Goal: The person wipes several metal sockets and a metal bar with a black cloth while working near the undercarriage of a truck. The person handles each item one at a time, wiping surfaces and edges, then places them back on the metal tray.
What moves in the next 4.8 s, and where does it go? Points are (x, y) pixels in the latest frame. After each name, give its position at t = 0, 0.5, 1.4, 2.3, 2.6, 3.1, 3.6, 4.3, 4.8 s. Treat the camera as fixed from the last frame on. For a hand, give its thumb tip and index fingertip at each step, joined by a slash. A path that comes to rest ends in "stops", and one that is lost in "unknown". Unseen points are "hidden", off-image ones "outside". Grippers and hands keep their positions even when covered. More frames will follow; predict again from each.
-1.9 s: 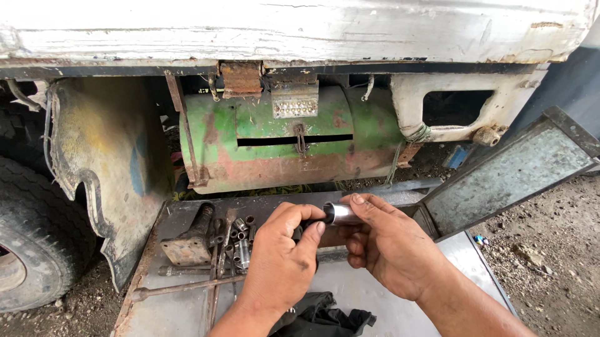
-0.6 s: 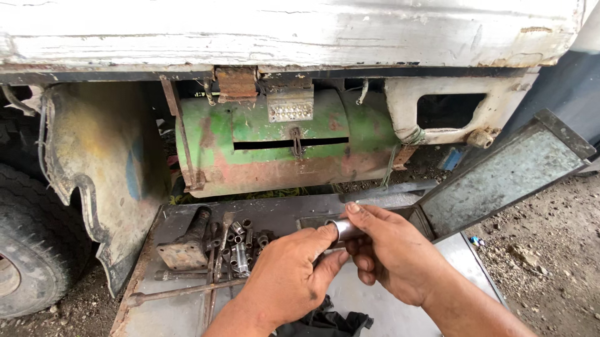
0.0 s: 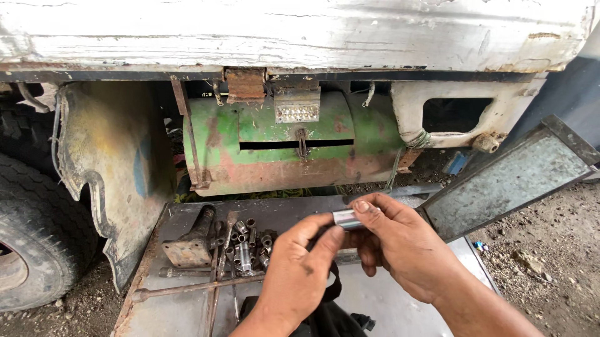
short chrome socket: (348, 218) (339, 223) (335, 236) (316, 245) (316, 247) hidden hidden (309, 244) (309, 244)
small black wiping cloth: (328, 281) (324, 283) (249, 258) (259, 267) (260, 262) (250, 246) (277, 227) (280, 259) (278, 253)
left hand: (341, 232)/(348, 222) (335, 228)/(342, 228) (243, 221)/(248, 231) (258, 236)/(259, 241) (259, 229)/(263, 241) (239, 210)/(245, 217) (283, 248)/(264, 213) (269, 221)/(276, 225) (252, 215)/(248, 225)
right hand: (363, 203)/(351, 215) (351, 219)/(343, 220) (329, 244)/(335, 234) (323, 255)/(320, 241) (325, 255)/(323, 238) (290, 239)/(283, 229) (293, 202)/(287, 197) (305, 252)/(317, 206) (285, 262)/(284, 249)

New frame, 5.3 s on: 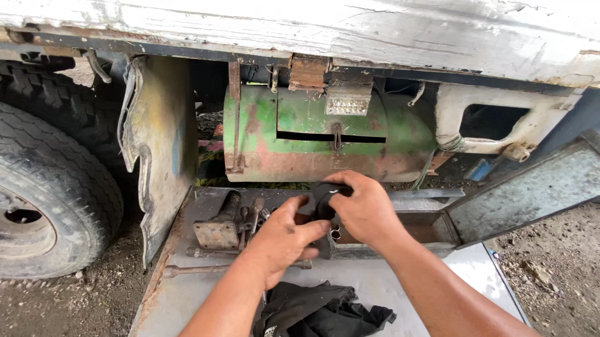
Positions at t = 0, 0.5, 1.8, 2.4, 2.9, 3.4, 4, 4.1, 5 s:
long chrome deep socket: hidden hidden (271, 239) (283, 250) (291, 233) (314, 235) (370, 242) (363, 242) (363, 238)
small black wiping cloth: (324, 199) (327, 211) (237, 200) (269, 226) (265, 211) (333, 183) (359, 210) (352, 208) (352, 193)
left hand: (323, 227)/(309, 207) (293, 202)/(298, 193) (240, 196)/(239, 194) (272, 223)/(264, 226) (267, 207)/(266, 212) (337, 191)/(335, 181) (366, 216)/(359, 202) (360, 214)/(358, 205) (359, 202)/(356, 200)
right hand: (332, 193)/(327, 180) (335, 232)/(341, 193) (308, 215)/(305, 202) (287, 249)/(294, 233) (294, 238)/(292, 238) (350, 199)/(340, 201) (385, 234)/(362, 233) (380, 238)/(359, 233) (384, 231)/(369, 251)

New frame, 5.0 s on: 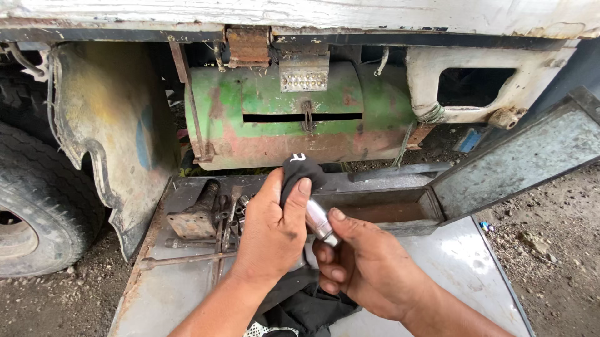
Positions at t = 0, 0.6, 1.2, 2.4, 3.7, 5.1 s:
long chrome deep socket: (319, 222) (329, 211) (334, 213) (347, 215) (333, 217) (338, 219)
small black wiping cloth: (302, 175) (318, 183) (321, 184) (317, 184) (305, 183) (305, 188)
left hand: (307, 184)/(309, 181) (321, 196)/(316, 170) (326, 196)/(318, 173) (336, 206)/(322, 184) (323, 196)/(324, 187) (325, 202)/(326, 192)
right hand: (339, 213)/(323, 235) (336, 212)/(319, 217) (334, 213)/(318, 223) (356, 188)/(343, 221) (338, 221)/(324, 219) (338, 228)/(330, 212)

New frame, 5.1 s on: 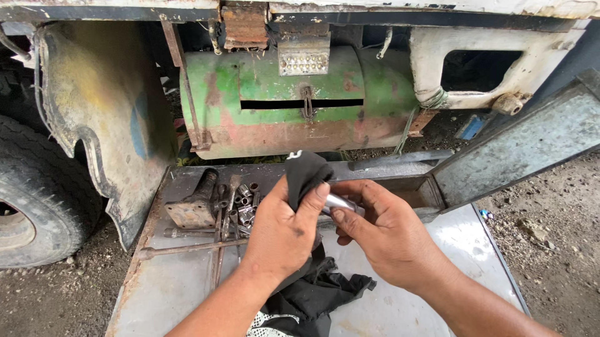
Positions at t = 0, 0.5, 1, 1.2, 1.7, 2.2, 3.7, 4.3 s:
long chrome deep socket: (339, 205) (341, 210) (335, 205) (352, 196) (365, 201) (371, 194) (366, 192) (381, 191)
small black wiping cloth: (306, 173) (308, 176) (304, 172) (284, 161) (323, 185) (320, 193) (332, 212) (338, 213)
left hand: (326, 187)/(327, 177) (327, 190)/(327, 179) (320, 188)/(322, 179) (295, 169)/(302, 176) (321, 201)/(324, 186) (319, 188)/(320, 189) (353, 233)/(339, 189) (348, 240)/(358, 192)
right hand: (340, 214)/(330, 198) (340, 218)/(330, 205) (344, 208)/(334, 197) (370, 188)/(354, 188) (379, 188)/(368, 188) (390, 186)/(375, 183) (385, 181)/(372, 183) (392, 185)/(379, 181)

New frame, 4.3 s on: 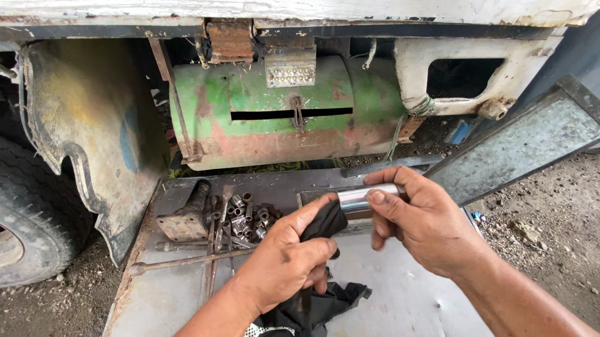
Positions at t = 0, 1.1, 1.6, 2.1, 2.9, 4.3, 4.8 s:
long chrome deep socket: (367, 198) (356, 193) (363, 193) (353, 207) (359, 202) (358, 197) (356, 206)
small black wiping cloth: (325, 221) (307, 198) (305, 200) (299, 208) (308, 212) (313, 203) (307, 207)
left hand: (335, 247)/(344, 199) (323, 195)/(335, 196) (318, 201)/(316, 192) (314, 208)/(303, 201) (322, 215)/(324, 203) (316, 212)/(315, 192) (321, 215)/(312, 205)
right hand: (376, 191)/(365, 187) (378, 186)/(358, 190) (384, 182)/(364, 189) (370, 195)/(357, 206) (368, 205)/(360, 185) (378, 177)/(361, 190) (371, 187)/(360, 196)

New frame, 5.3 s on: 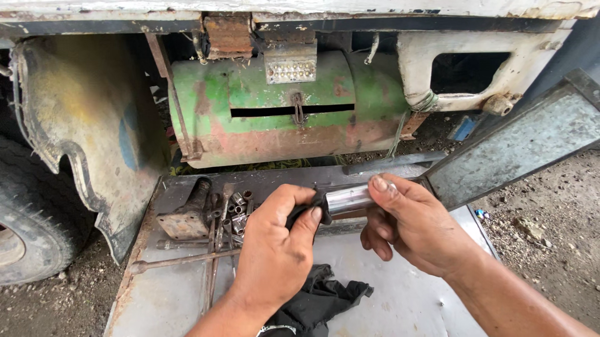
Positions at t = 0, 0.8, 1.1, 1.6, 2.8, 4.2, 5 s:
small black wiping cloth: (311, 209) (311, 203) (311, 212) (311, 201) (313, 210) (301, 197) (305, 192)
left hand: (317, 209)/(315, 201) (316, 207)/(314, 189) (315, 213)/(312, 203) (322, 212)/(313, 178) (326, 212)/(321, 206) (312, 202)/(314, 191) (310, 200)/(318, 188)
right hand: (379, 176)/(369, 202) (384, 164)/(368, 189) (376, 171)/(363, 195) (378, 165)/(361, 189) (372, 174)/(358, 195) (379, 193)/(361, 171) (375, 187)/(355, 193)

